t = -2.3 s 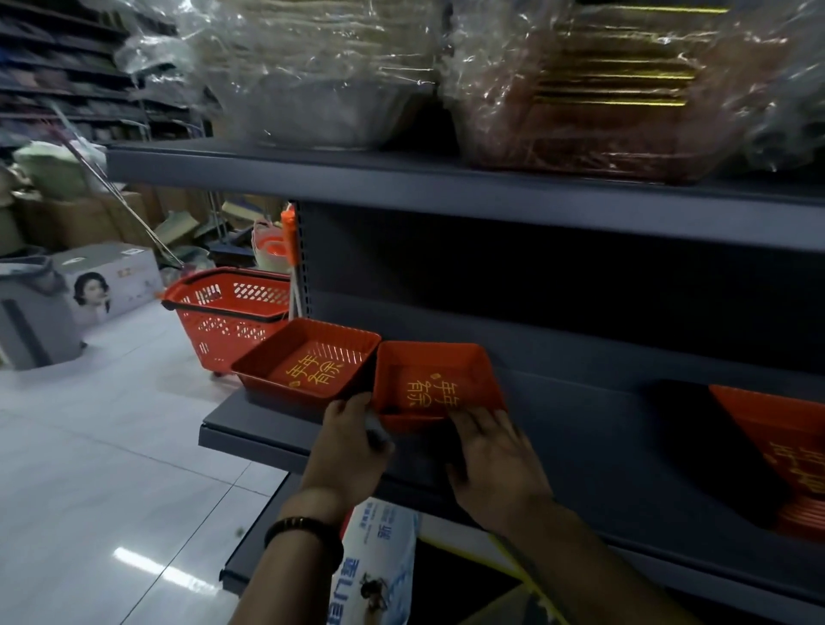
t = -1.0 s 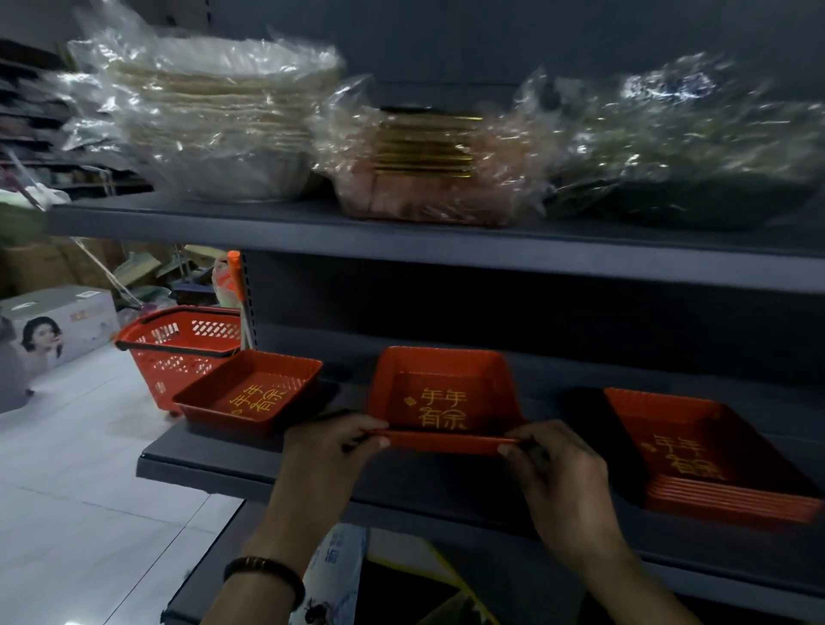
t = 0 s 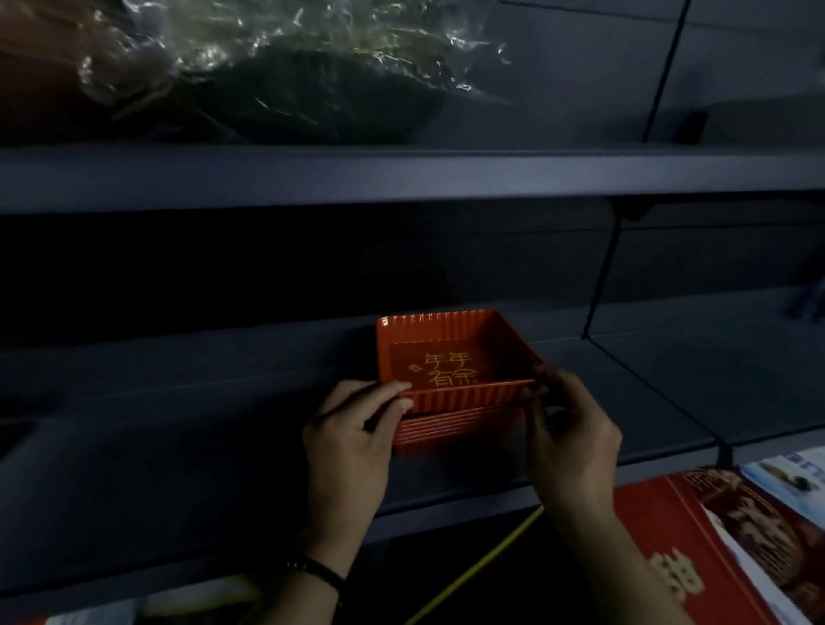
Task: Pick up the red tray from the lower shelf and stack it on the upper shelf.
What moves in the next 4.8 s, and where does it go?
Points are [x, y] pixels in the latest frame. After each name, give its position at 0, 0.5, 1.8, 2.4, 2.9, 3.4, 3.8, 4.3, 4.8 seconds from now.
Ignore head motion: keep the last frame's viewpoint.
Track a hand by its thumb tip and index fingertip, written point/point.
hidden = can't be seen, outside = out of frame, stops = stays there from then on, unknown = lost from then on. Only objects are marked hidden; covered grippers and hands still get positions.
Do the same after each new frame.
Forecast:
red square tray with gold characters: outside outside outside outside outside outside outside [245, 391] [416, 352]
left hand: [405, 405]/[403, 386] [400, 406]/[401, 388] outside outside outside outside outside [130, 497]/[99, 494] [368, 414]/[353, 403]
right hand: [533, 394]/[534, 370] [514, 394]/[508, 368] [29, 581]/[0, 568] outside outside [39, 506]/[40, 479] [58, 497]/[66, 498] [331, 451]/[329, 439] [502, 391]/[506, 379]

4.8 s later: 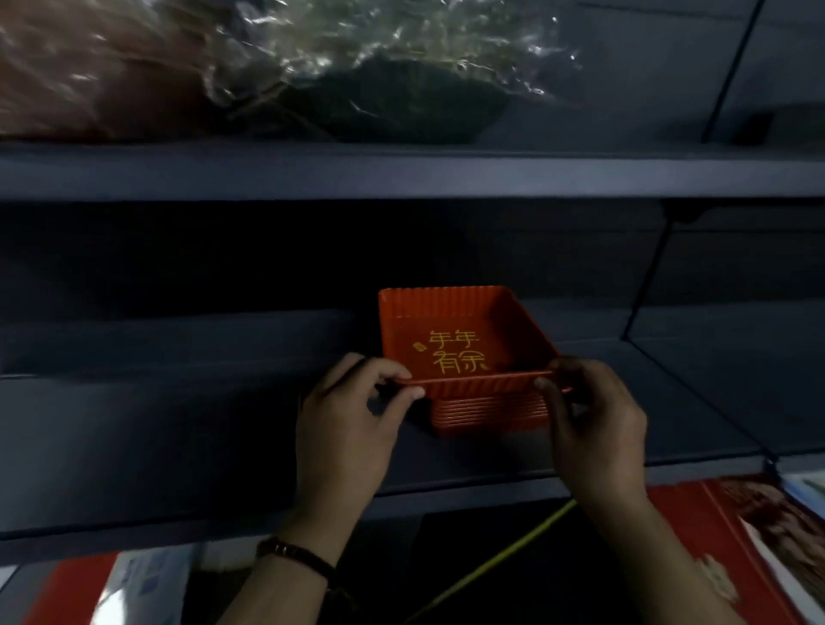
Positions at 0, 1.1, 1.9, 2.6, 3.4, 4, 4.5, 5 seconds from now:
red square tray with gold characters: [463, 341] [481, 360] [488, 368] outside outside [709, 15] [698, 14] [692, 23]
stack of red square trays: [487, 411] [484, 389] [489, 400] outside outside [702, 71] [681, 72] [680, 82]
wrapped stack of green dishes: [387, 64] [387, 64] [387, 64] [387, 64] [387, 64] [387, 64] [387, 64] [394, 36]
left hand: [421, 394]/[408, 383] [443, 376]/[418, 352] [436, 381]/[423, 350] unknown
right hand: [547, 382]/[551, 371] [575, 366]/[570, 367] [574, 384]/[557, 373] outside outside outside/[823, 13] [703, 37]/[678, 31] [714, 61]/[675, 42]

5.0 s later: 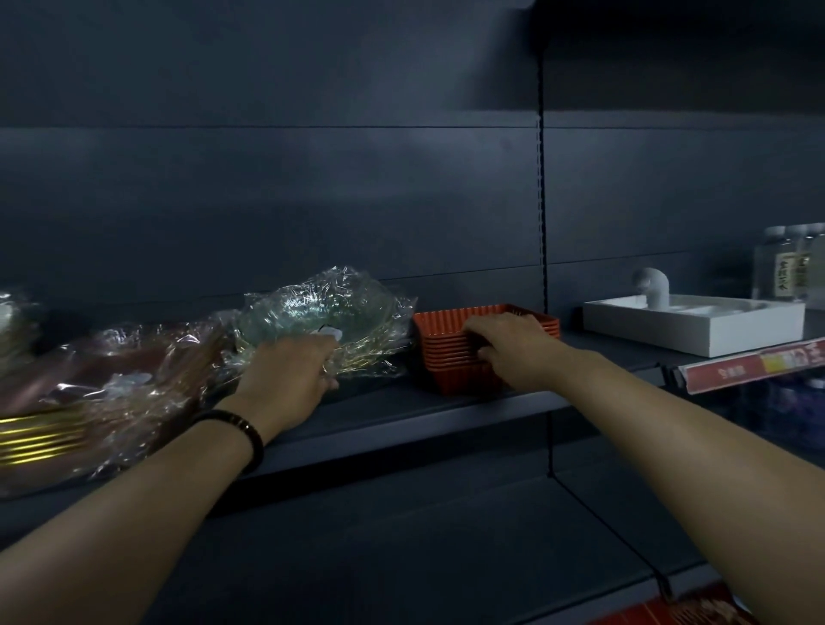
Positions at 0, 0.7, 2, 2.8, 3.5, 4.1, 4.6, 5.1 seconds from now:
red square tray with gold characters: [474, 322] [495, 325] [497, 322] [497, 322] [497, 322] [497, 322] hidden hidden
stack of red square trays: [477, 350] [496, 355] [501, 351] [501, 351] [501, 351] [501, 351] hidden hidden
wrapped stack of green dishes: [322, 327] [332, 334] [368, 340] stops
wrapped stack of pink gold-rimmed trays: [103, 399] [103, 399] [103, 399] [122, 400] [130, 400] [142, 395] [133, 400] [133, 400]
wrapped stack of white dishes: [13, 329] [13, 329] [13, 329] [13, 329] [13, 329] [13, 329] [13, 329] outside
left hand: [335, 378]/[336, 335] [342, 400]/[342, 359] outside outside outside/[23, 428] [20, 403]/[59, 422] outside outside
right hand: [482, 350]/[462, 341] [511, 356]/[484, 350] [226, 378]/[216, 385] [63, 410]/[138, 399] [65, 416]/[109, 396] [108, 432]/[161, 394] outside outside

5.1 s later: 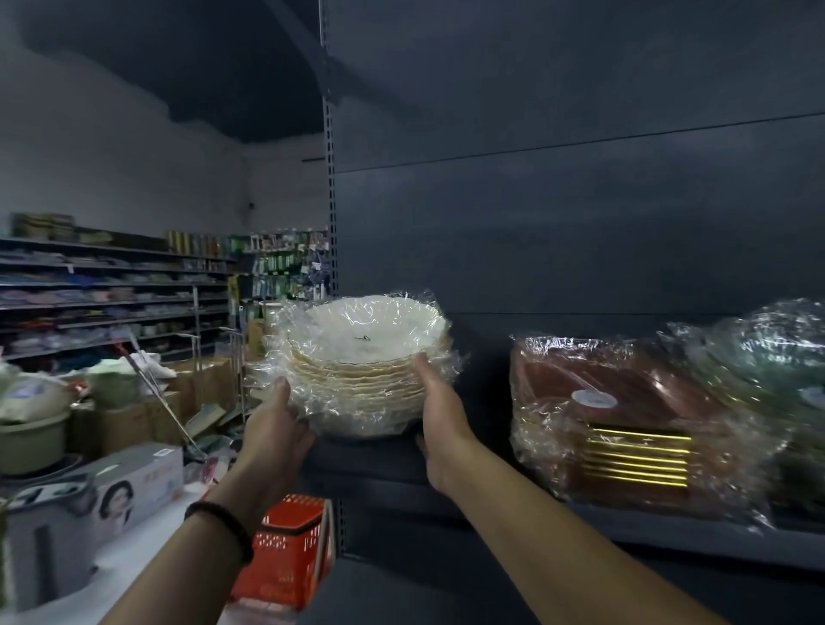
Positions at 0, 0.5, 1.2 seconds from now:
wrapped stack of white dishes: [363, 363] [368, 368] [408, 385]
left hand: [280, 376]/[293, 388] [292, 405]/[311, 406] [319, 417]/[334, 427]
right hand: [411, 346]/[420, 368] [436, 348]/[425, 370] [456, 382]/[468, 390]

